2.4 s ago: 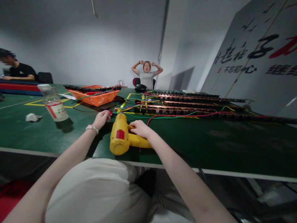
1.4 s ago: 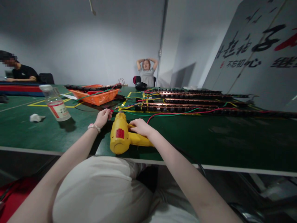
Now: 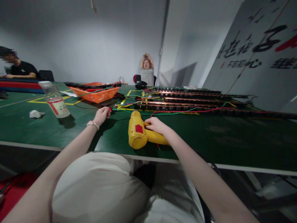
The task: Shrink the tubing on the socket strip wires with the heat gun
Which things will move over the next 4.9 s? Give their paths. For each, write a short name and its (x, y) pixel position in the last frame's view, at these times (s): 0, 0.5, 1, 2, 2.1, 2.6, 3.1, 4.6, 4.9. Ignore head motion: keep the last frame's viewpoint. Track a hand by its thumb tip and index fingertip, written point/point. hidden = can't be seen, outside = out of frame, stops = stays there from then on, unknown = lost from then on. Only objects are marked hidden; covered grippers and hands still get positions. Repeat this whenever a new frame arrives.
yellow heat gun: (141, 131) (123, 132) (118, 132) (144, 131) (146, 130) (139, 131) (132, 134) (165, 144) (163, 145)
long black socket strip with colored wires: (190, 108) (188, 109) (187, 109) (188, 109) (188, 109) (184, 111) (187, 109) (178, 111) (181, 114)
left hand: (109, 108)/(111, 112) (109, 108)/(111, 112) (109, 108)/(110, 113) (109, 108)/(111, 112) (109, 108)/(111, 112) (109, 109)/(110, 113) (113, 113)/(112, 117) (141, 118)/(141, 111) (140, 123)/(141, 114)
right hand: (146, 127)/(145, 129) (130, 127)/(129, 129) (125, 127)/(123, 128) (149, 128)/(148, 130) (152, 128)/(150, 130) (145, 127)/(143, 128) (139, 128)/(136, 128) (166, 135)/(165, 135) (165, 135)/(164, 136)

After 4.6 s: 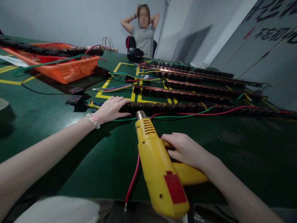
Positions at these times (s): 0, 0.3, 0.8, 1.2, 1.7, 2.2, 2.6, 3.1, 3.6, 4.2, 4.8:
yellow heat gun: (161, 164) (159, 163) (158, 143) (150, 135) (138, 128) (131, 127) (129, 125) (118, 129) (87, 136) (106, 132) (126, 125)
long black socket strip with colored wires: (186, 108) (191, 117) (199, 116) (195, 113) (195, 110) (193, 107) (190, 108) (191, 107) (193, 108) stops
left hand: (130, 114)/(131, 103) (128, 123)/(131, 109) (102, 110)/(105, 103) (94, 103)/(95, 101) (93, 104)/(94, 102) (90, 100)/(92, 101) (89, 99)/(90, 104) (89, 99)/(88, 103) (83, 96)/(81, 104) (81, 95)/(83, 104) (82, 95)/(83, 106)
right hand: (165, 148)/(164, 148) (163, 148)/(161, 150) (163, 137)/(155, 134) (154, 131)/(148, 127) (144, 125)/(137, 121) (137, 124)/(131, 121) (135, 122)/(128, 120) (126, 124)/(122, 123) (100, 128)/(99, 127) (117, 125)/(115, 125) (133, 120)/(131, 119)

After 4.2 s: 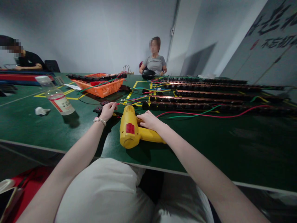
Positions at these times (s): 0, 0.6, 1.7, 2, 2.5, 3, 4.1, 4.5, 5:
yellow heat gun: (132, 128) (146, 124) (118, 129) (121, 129) (137, 128) (144, 124) (122, 130) (125, 129) (144, 123)
right hand: (139, 123)/(138, 123) (151, 120)/(150, 120) (126, 124)/(125, 122) (129, 124)/(129, 123) (144, 124)/(143, 123) (151, 120)/(150, 119) (130, 125)/(131, 123) (133, 125)/(133, 123) (151, 120)/(150, 119)

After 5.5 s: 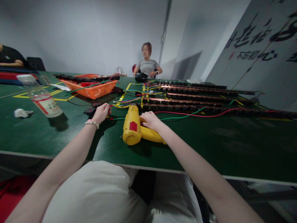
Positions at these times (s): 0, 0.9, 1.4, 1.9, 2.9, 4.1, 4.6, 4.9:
yellow heat gun: (135, 126) (111, 131) (122, 130) (138, 124) (122, 130) (132, 128) (139, 125) (132, 129)
right hand: (142, 122)/(141, 122) (121, 125)/(120, 123) (129, 125)/(128, 123) (144, 121)/(143, 120) (129, 125)/(129, 124) (138, 124)/(138, 122) (145, 121)/(144, 120) (138, 125)/(137, 123)

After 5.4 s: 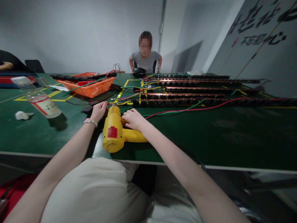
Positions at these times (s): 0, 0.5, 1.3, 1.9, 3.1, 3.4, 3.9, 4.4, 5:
yellow heat gun: (116, 129) (111, 131) (135, 121) (126, 126) (130, 126) (137, 120) (136, 123) (124, 130) (125, 132)
left hand: (107, 103)/(106, 110) (106, 103)/(105, 109) (107, 102)/(108, 111) (107, 102)/(108, 110) (107, 102)/(108, 110) (107, 102)/(108, 110) (108, 102)/(109, 111) (109, 104)/(108, 111) (112, 109)/(115, 103)
right hand: (124, 124)/(124, 121) (121, 124)/(120, 123) (142, 117)/(141, 116) (134, 122)/(133, 120) (136, 121)/(136, 119) (143, 117)/(142, 116) (142, 118)/(141, 117) (130, 125)/(130, 123) (131, 126)/(131, 124)

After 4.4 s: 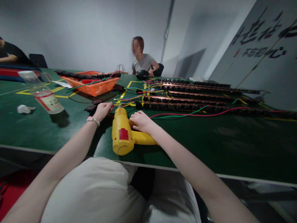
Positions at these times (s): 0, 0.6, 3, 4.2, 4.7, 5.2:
yellow heat gun: (125, 131) (126, 133) (126, 124) (130, 125) (118, 126) (127, 125)
long black socket strip with colored wires: (193, 108) (191, 107) (186, 107) (184, 107) (188, 108) (189, 109)
left hand: (112, 103)/(111, 111) (115, 109)/(117, 103) (115, 101)/(118, 102) (114, 102)/(116, 107) stops
right hand: (132, 127)/(132, 124) (133, 128)/(132, 126) (132, 119)/(132, 119) (136, 120)/(137, 121) (125, 121)/(128, 121) (134, 121)/(137, 122)

